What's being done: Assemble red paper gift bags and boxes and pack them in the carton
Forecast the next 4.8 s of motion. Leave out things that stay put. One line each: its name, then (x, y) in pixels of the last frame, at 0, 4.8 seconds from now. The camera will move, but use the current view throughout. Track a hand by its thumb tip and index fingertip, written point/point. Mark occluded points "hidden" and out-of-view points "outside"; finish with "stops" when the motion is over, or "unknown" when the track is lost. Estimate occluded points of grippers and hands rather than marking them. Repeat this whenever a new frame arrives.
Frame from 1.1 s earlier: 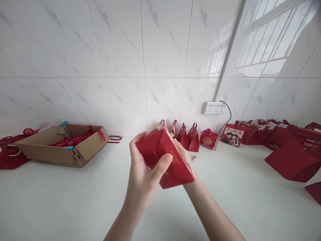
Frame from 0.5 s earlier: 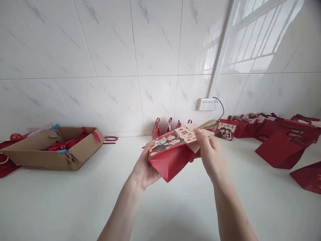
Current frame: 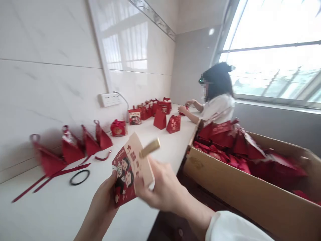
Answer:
red gift box with cartoon couple print: (129, 173) (301, 148)

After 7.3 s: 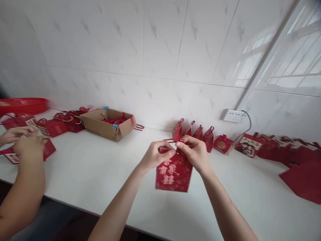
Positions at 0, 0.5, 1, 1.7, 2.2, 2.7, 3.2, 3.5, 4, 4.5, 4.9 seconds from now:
red gift bag with calligraphy and loop handle: (174, 170) (187, 171) (186, 161) (182, 165) (187, 168) (187, 166) (190, 167) (191, 168) (192, 175) (192, 183) (193, 174)
left hand: (177, 152)/(176, 154) (192, 157)/(190, 161) (187, 139)/(185, 144) (183, 131)/(178, 130) (188, 133)/(184, 142) (189, 134)/(187, 143) (194, 138)/(191, 146) (195, 139)/(192, 148) (196, 139)/(196, 144) (192, 135)/(191, 141) (197, 143)/(193, 148)

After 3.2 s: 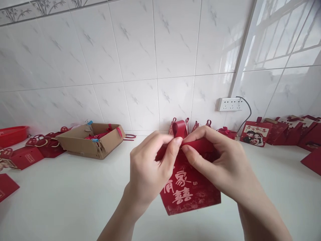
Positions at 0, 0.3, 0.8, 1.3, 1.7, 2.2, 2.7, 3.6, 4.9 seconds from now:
red gift bag with calligraphy and loop handle: (189, 177) (191, 178) (194, 189) (197, 201) (199, 186) (201, 190) (199, 188) (188, 176) (185, 176)
left hand: (176, 138)/(174, 151) (177, 139)/(175, 153) (178, 138)/(181, 146) (172, 133)/(173, 142) (184, 143)/(182, 152) (180, 143)/(180, 158) (179, 145)/(178, 159) (175, 135)/(171, 149) (169, 134)/(171, 144)
right hand: (185, 144)/(185, 149) (185, 147)/(186, 149) (183, 149)/(183, 153) (183, 157)/(185, 161) (190, 140)/(191, 144) (193, 146)/(192, 147) (193, 145)/(195, 147) (206, 139)/(220, 151) (188, 141)/(180, 144)

